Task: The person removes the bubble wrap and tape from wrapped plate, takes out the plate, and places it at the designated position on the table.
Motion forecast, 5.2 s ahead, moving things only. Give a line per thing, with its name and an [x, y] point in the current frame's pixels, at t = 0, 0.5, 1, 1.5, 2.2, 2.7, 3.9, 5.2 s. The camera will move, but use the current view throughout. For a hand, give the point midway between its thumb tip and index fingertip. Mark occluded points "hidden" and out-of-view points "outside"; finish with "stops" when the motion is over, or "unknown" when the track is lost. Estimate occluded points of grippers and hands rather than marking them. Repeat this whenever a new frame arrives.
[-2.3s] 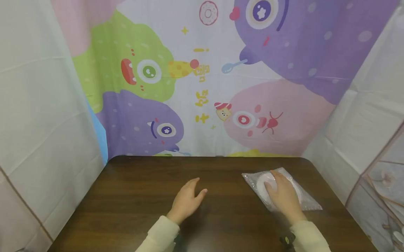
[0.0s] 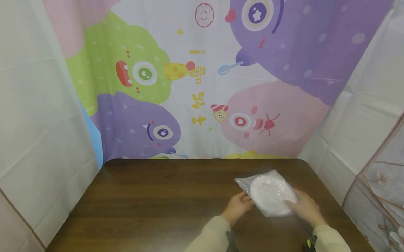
white plate with printed characters: [272, 195] [264, 198] [255, 200] [247, 202] [231, 204] [220, 207] [210, 208] [209, 208]
clear bubble wrap sheet: [270, 194] [262, 197] [252, 199] [244, 202] [228, 204] [217, 207] [209, 208] [206, 206]
left hand: [246, 193] [237, 196] [227, 198] [214, 195] [196, 197] [185, 199] [189, 193] [214, 213]
right hand: [282, 190] [274, 191] [265, 192] [258, 194] [244, 194] [232, 196] [225, 199] [225, 204]

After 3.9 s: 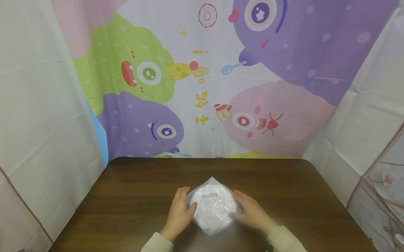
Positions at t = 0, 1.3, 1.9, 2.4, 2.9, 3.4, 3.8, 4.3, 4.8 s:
left hand: [192, 192] [216, 211] [216, 217] [216, 216] [215, 212] [214, 209] [214, 207] [212, 204] [210, 198]

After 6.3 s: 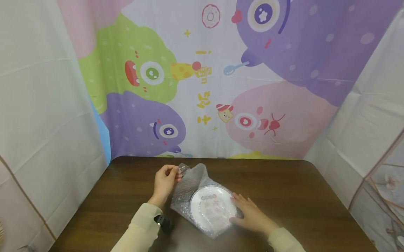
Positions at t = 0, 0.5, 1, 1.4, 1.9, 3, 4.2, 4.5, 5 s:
left hand: [177, 166] [177, 164] [179, 162] [187, 170] [194, 184] [191, 187] [195, 196] [196, 200] unknown

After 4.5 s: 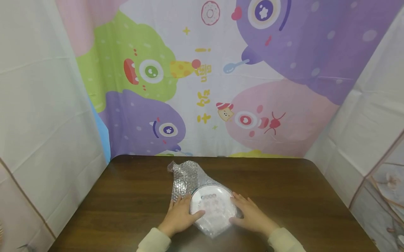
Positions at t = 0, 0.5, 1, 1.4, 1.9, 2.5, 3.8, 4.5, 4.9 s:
clear bubble wrap sheet: [202, 198] [202, 199] [203, 198] [204, 198] [205, 198] [207, 198] [210, 195] stops
right hand: [227, 204] [227, 203] [225, 197] [225, 194] [227, 190] [233, 182] [241, 177] [241, 170] [232, 174]

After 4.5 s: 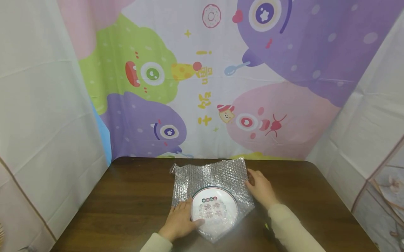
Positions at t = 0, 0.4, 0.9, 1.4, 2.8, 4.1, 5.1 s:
right hand: [242, 173] [233, 176] [230, 184] [235, 185] [226, 185] [219, 202] [226, 194]

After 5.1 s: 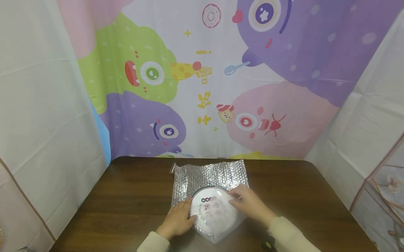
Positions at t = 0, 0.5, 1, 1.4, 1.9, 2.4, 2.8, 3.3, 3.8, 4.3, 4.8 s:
clear bubble wrap sheet: [211, 199] [211, 199] [212, 200] [214, 202] [214, 203] [214, 205] stops
right hand: [225, 194] [234, 197] [244, 201] [247, 209] [245, 221] [245, 225] [243, 214] [236, 212] [237, 218] stops

